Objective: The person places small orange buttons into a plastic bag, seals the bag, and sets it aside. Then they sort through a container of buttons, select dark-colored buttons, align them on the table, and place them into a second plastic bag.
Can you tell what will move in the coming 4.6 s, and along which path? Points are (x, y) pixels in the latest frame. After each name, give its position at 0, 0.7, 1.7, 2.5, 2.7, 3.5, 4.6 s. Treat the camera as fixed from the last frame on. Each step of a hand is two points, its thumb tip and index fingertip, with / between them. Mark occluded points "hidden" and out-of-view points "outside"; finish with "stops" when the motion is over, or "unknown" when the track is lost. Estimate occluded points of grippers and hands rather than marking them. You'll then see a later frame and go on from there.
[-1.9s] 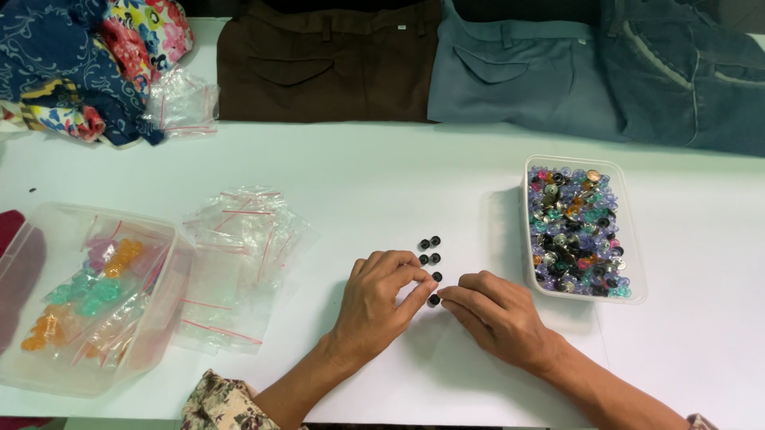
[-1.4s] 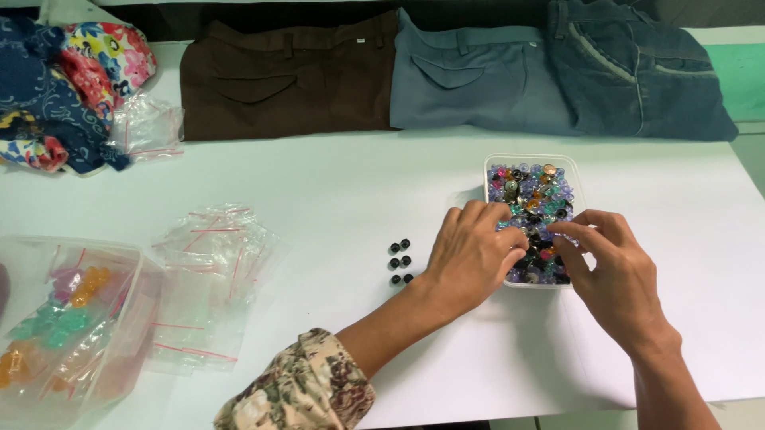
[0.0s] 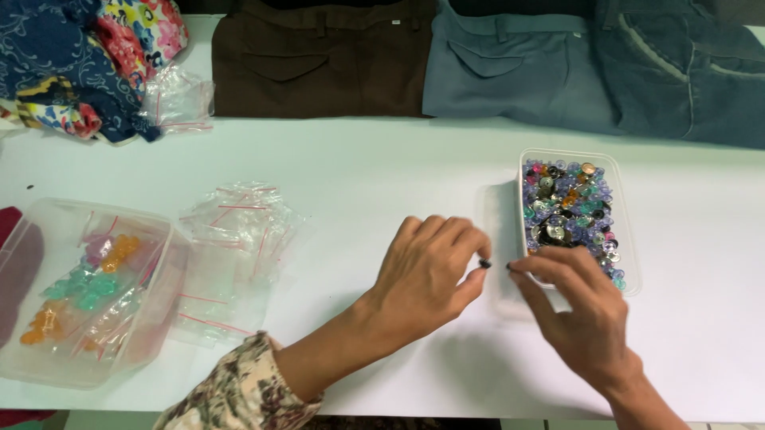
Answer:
clear zip bag with red seal: (215, 313) (215, 313) (215, 313) (215, 313) (215, 313) (228, 318) (317, 241)
black button: hidden (401, 297) (396, 293) (409, 319) stops
black button: hidden (418, 295) (413, 292) (425, 316) stops
black button: (484, 264) (388, 322) (371, 342) stops
black button: (510, 266) (388, 319) (383, 341) stops
left hand: (481, 268)/(481, 255) (403, 328)/(394, 312) (380, 306)/(385, 301) (355, 296)/(368, 304) (361, 305)/(371, 300) (193, 384)/(206, 372) (283, 326)/(262, 276)
right hand: (517, 274)/(518, 265) (424, 326)/(416, 310) (427, 321)/(419, 300) (451, 301)/(444, 283) (448, 300)/(440, 286) (212, 340)/(199, 310) (296, 234)/(293, 231)

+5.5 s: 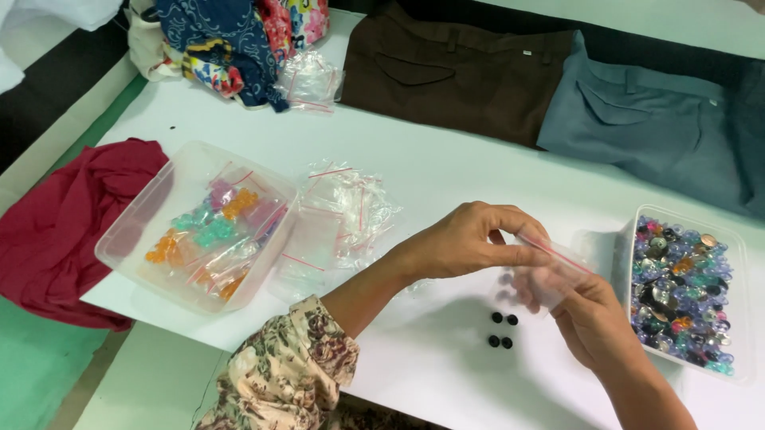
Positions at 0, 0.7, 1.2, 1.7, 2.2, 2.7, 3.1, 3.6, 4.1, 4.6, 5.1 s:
clear zip bag with red seal: (544, 272) (517, 293) (508, 283) (496, 291) (489, 272) stops
pair of black buttons: (511, 260) (511, 260) (511, 260) (511, 260) (511, 260) (523, 268) (533, 263) hidden hidden hidden hidden
pair of black buttons: (510, 279) (510, 279) (510, 279) (510, 279) (510, 279) (510, 279) (510, 279) (510, 279) (510, 279) (519, 285) (535, 270)
left hand: (542, 256)/(547, 257) (520, 280)/(509, 279) (525, 316)/(537, 249) (511, 328)/(541, 279) (503, 306)/(520, 265) stops
right hand: (541, 276)/(514, 267) (526, 293)/(533, 282) (526, 303)/(527, 296) (516, 313)/(510, 302) (553, 289)/(544, 279) (528, 273)/(511, 264) (539, 267)/(532, 255) (538, 284)/(537, 271) (537, 277)/(529, 263) (523, 290)/(515, 282) (539, 275)/(537, 260)

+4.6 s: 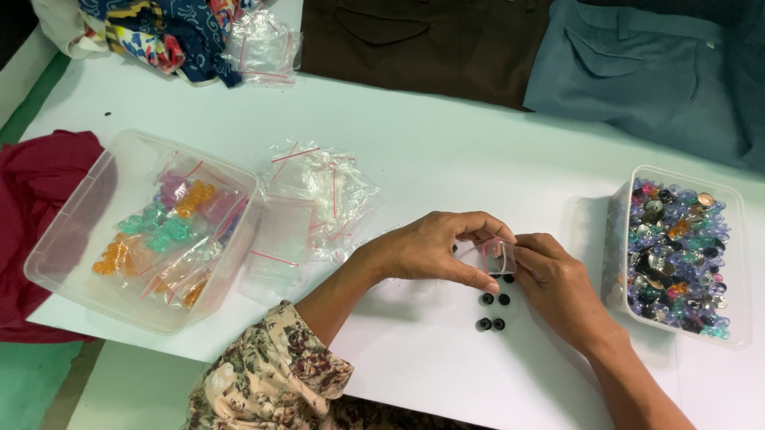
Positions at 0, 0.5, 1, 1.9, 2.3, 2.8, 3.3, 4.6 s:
pair of black buttons: (507, 258) (526, 244) hidden hidden hidden hidden hidden hidden
pair of black buttons: (502, 277) (502, 277) (502, 277) (521, 252) hidden hidden hidden hidden
right hand: (511, 262)/(503, 254) (528, 249)/(525, 234) (535, 249)/(530, 236) (521, 260)/(518, 246) (514, 273)/(512, 252) (498, 306)/(483, 298) (505, 308)/(493, 301) (492, 327)/(480, 328)

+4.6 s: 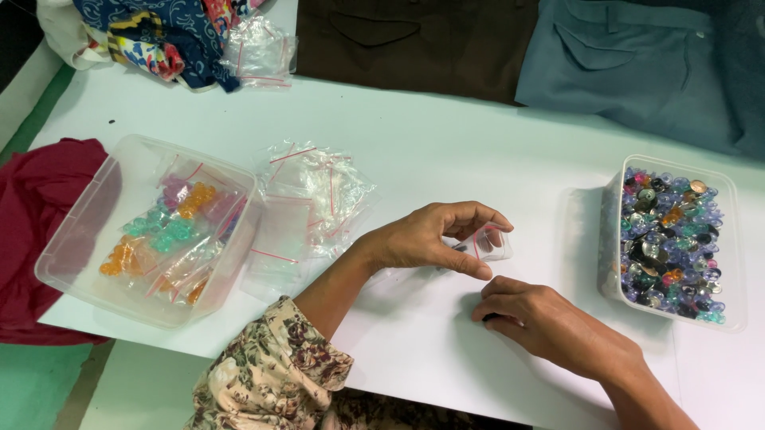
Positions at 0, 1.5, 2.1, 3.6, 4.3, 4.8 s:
clear zip bag with red seal: (480, 245) (516, 248) (522, 237) (541, 234) (531, 217) (524, 230)
left hand: (487, 276)/(508, 232) (512, 268)/(528, 258) (511, 266)/(521, 241) (518, 252)/(525, 238) (513, 241)/(509, 234) (516, 239)/(513, 238)
right hand: (489, 323)/(477, 325) (555, 253)/(559, 252) (536, 254)/(536, 221) (531, 251)/(526, 243) (521, 253)/(522, 245) (524, 255)/(522, 244)

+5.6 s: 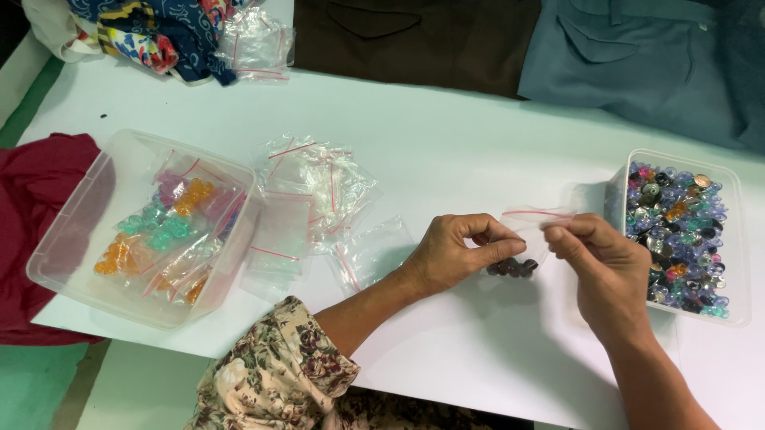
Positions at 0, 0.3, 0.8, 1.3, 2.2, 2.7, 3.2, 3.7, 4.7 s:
clear zip bag with red seal: (526, 242) (529, 244) (523, 241) (521, 249) (512, 249) (485, 254) (206, 274) (120, 262) (113, 277)
left hand: (521, 250)/(516, 251) (520, 249)/(517, 252) (518, 246)/(507, 249) (518, 247)/(512, 244) (511, 240)/(503, 242) (491, 269)/(489, 252) (203, 299)/(197, 286) (97, 268)/(107, 264) (510, 272)/(522, 250)
right hand: (553, 235)/(551, 229) (535, 242)/(532, 238) (548, 240)/(540, 224) (535, 245)/(539, 253) (533, 247)/(532, 245) (521, 250)/(519, 253) (244, 245)/(242, 244) (138, 261)/(128, 263) (561, 271)/(544, 262)

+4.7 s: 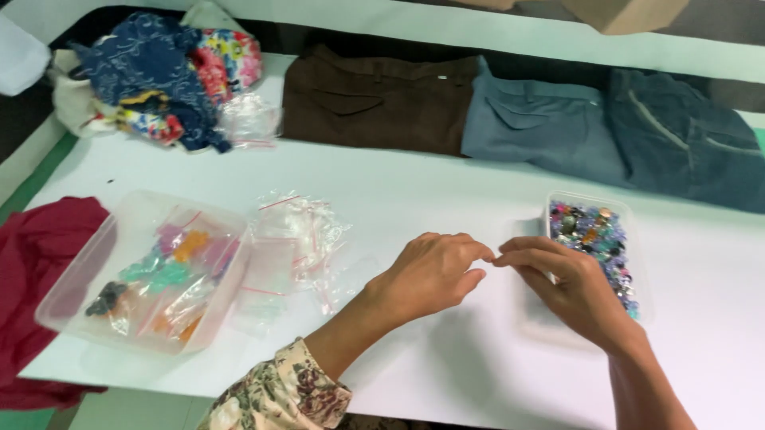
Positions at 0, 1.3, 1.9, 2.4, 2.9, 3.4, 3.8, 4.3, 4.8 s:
translucent purple button: hidden hidden (486, 258) (451, 255) (450, 252) (450, 252) (450, 252) (450, 252) hidden
translucent purple button: hidden hidden (514, 261) (462, 259) (459, 256) (459, 256) (459, 256) (459, 256) hidden
translucent purple button: hidden hidden hidden hidden hidden hidden (528, 260) (450, 273) hidden
translucent purple button: hidden hidden hidden hidden hidden hidden (566, 252) (462, 274) hidden
left hand: (478, 273)/(486, 256) (584, 257)/(591, 256) (483, 261)/(486, 254) (454, 254)/(455, 240) (587, 253)/(579, 253) (579, 248)/(585, 245) (524, 266)/(525, 255) (446, 280)/(445, 270) (468, 266)/(468, 254)
right hand: (518, 268)/(504, 262) (623, 268)/(619, 255) (525, 267)/(511, 245) (478, 264)/(466, 250) (622, 246)/(614, 236) (615, 251)/(606, 233) (574, 261)/(566, 246) (471, 278)/(463, 268) (490, 275)/(482, 265)

